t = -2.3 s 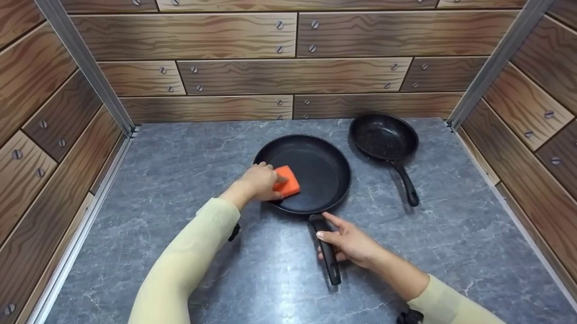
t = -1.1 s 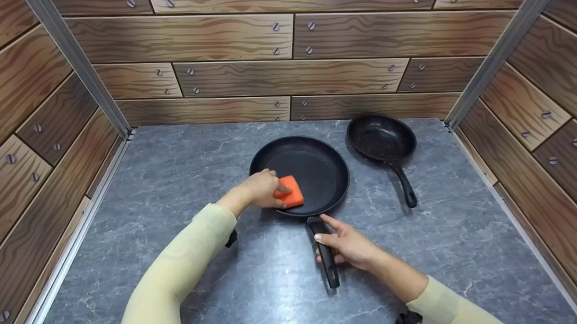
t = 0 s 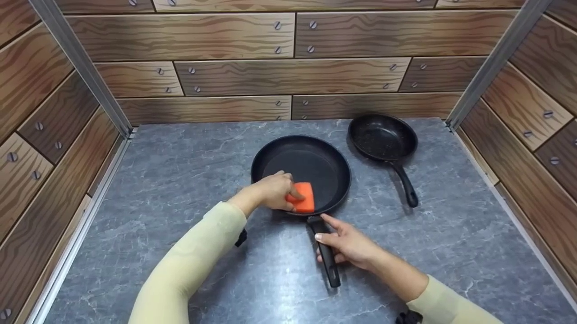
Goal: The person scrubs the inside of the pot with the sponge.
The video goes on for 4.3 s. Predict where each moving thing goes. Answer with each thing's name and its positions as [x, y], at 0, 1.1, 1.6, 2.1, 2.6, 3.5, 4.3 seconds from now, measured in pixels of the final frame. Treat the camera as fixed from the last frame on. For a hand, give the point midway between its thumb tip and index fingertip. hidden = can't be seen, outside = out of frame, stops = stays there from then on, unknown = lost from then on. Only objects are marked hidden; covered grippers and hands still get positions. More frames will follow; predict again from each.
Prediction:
orange sponge: [300, 197] [318, 193] [326, 186] [327, 175] [315, 165] [291, 161] [286, 166]
left hand: [308, 209] [328, 204] [335, 196] [337, 185] [326, 175] [302, 174] [296, 179]

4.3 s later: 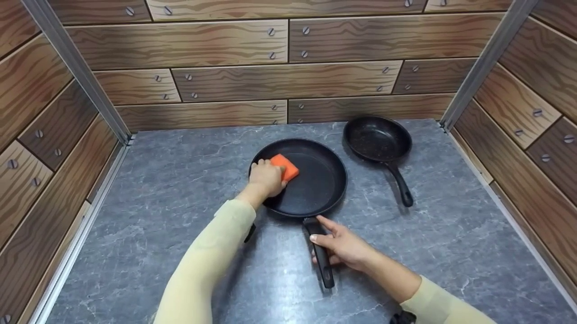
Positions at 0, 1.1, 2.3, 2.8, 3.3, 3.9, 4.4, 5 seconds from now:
orange sponge: [283, 169] [298, 183] [252, 171] [214, 180] [194, 198] [184, 208] stops
left hand: [293, 182] [308, 194] [266, 180] [230, 189] [211, 204] [201, 211] [202, 212] [251, 204]
right hand: [322, 228] [321, 228] [322, 229] [321, 229] [322, 228] [322, 228] [322, 229] [334, 222]

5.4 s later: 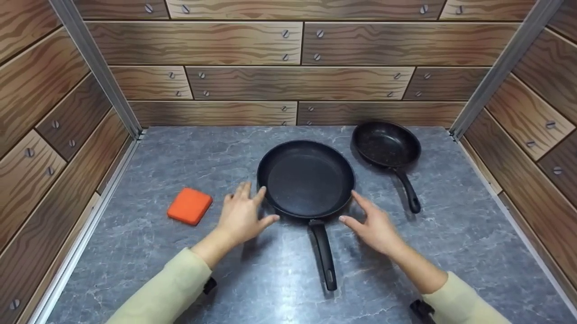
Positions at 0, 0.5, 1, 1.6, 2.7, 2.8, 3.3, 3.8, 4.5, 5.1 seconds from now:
large black frying pan: [306, 181] [306, 181] [305, 181] [292, 175] [248, 156] [246, 156] [237, 153] [227, 150] stops
left hand: [280, 204] [286, 207] [286, 206] [274, 199] [231, 178] [229, 178] [219, 175] [209, 173] [206, 171] [240, 149]
right hand: [354, 207] [351, 205] [350, 205] [336, 198] [290, 177] [288, 177] [279, 174] [268, 172] [267, 170] [317, 149]

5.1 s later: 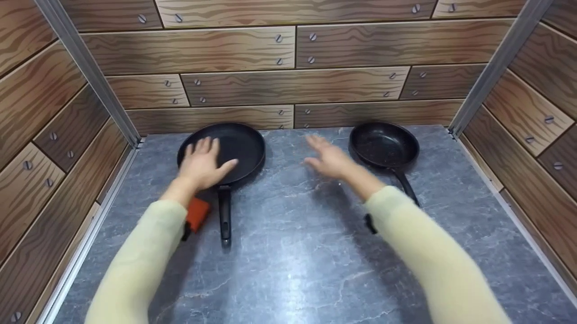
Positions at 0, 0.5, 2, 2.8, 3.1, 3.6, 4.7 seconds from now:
small speckled black frying pan: [384, 147] [384, 147] [384, 147] [384, 146] [384, 146] [379, 147] [347, 161]
left hand: [237, 154] [311, 151] [375, 171] unknown
right hand: [314, 152] [378, 148] [412, 169] [413, 171] [413, 171] [408, 174] [381, 190]

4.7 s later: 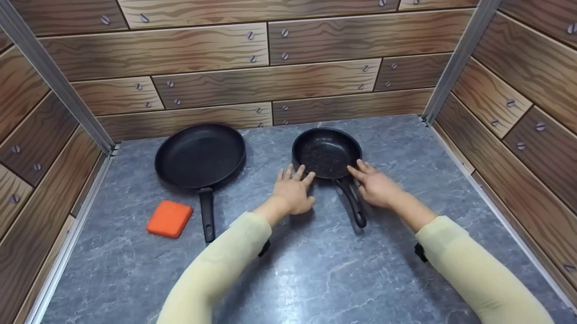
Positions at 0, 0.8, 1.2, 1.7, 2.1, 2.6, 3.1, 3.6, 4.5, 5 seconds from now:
small speckled black frying pan: [326, 155] [304, 169] [295, 176] [287, 183] [284, 187] [283, 191] [285, 191] [289, 193] stops
left hand: [323, 188] [302, 207] [293, 216] [285, 225] [282, 230] [278, 232] unknown
right hand: [361, 180] [341, 196] [331, 203] [321, 213] [318, 217] unknown

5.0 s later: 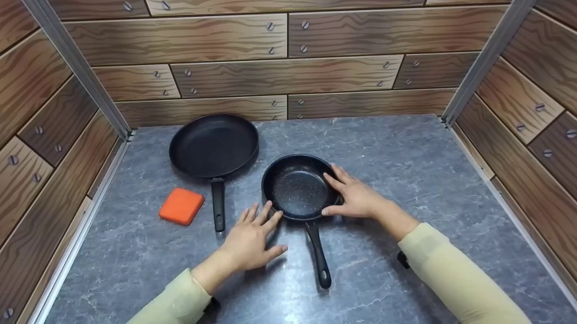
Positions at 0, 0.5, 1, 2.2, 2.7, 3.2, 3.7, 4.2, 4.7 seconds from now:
right hand: [331, 195] [331, 195] [331, 195] [331, 211] [325, 231] [320, 235] stops

